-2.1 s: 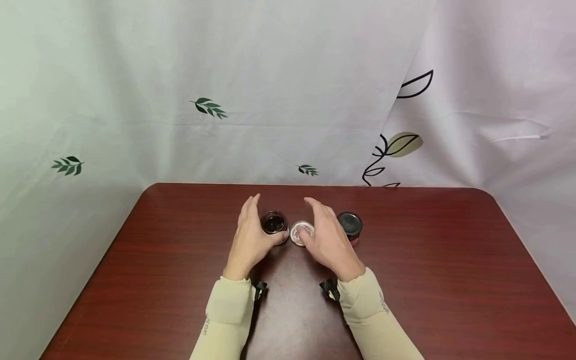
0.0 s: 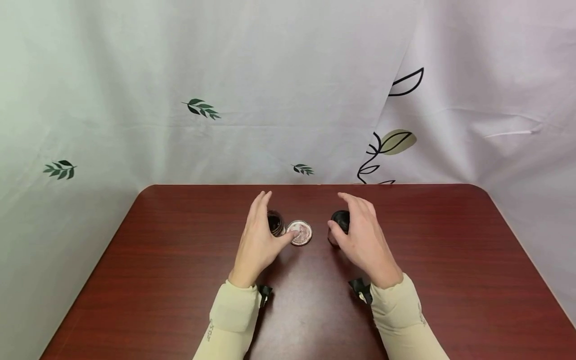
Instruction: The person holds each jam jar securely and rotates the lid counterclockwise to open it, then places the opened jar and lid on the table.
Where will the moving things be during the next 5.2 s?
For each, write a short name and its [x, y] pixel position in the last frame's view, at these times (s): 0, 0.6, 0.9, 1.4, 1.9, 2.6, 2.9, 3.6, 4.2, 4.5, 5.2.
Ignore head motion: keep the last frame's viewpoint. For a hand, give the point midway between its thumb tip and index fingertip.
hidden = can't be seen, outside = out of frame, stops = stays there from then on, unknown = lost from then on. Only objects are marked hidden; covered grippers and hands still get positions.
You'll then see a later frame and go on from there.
left hand: [278, 212] [289, 215] [298, 219] [309, 224] [316, 227] [324, 227] [327, 227] [325, 226] [333, 228] [336, 229] [338, 231]

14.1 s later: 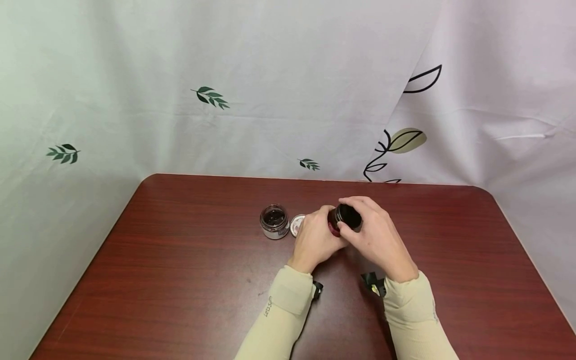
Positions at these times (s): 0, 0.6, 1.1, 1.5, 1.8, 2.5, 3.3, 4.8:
right hand: [339, 213] [341, 213] [342, 212] [343, 212] [344, 211] [348, 211] [353, 214] [353, 219]

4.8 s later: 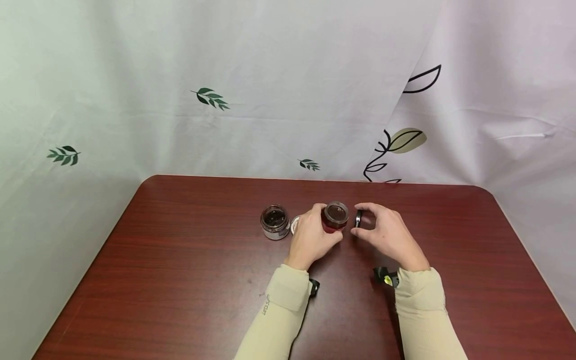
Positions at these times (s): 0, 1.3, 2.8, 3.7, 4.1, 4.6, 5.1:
black jar lid with white lining: [359, 220] [354, 226] [356, 230] stops

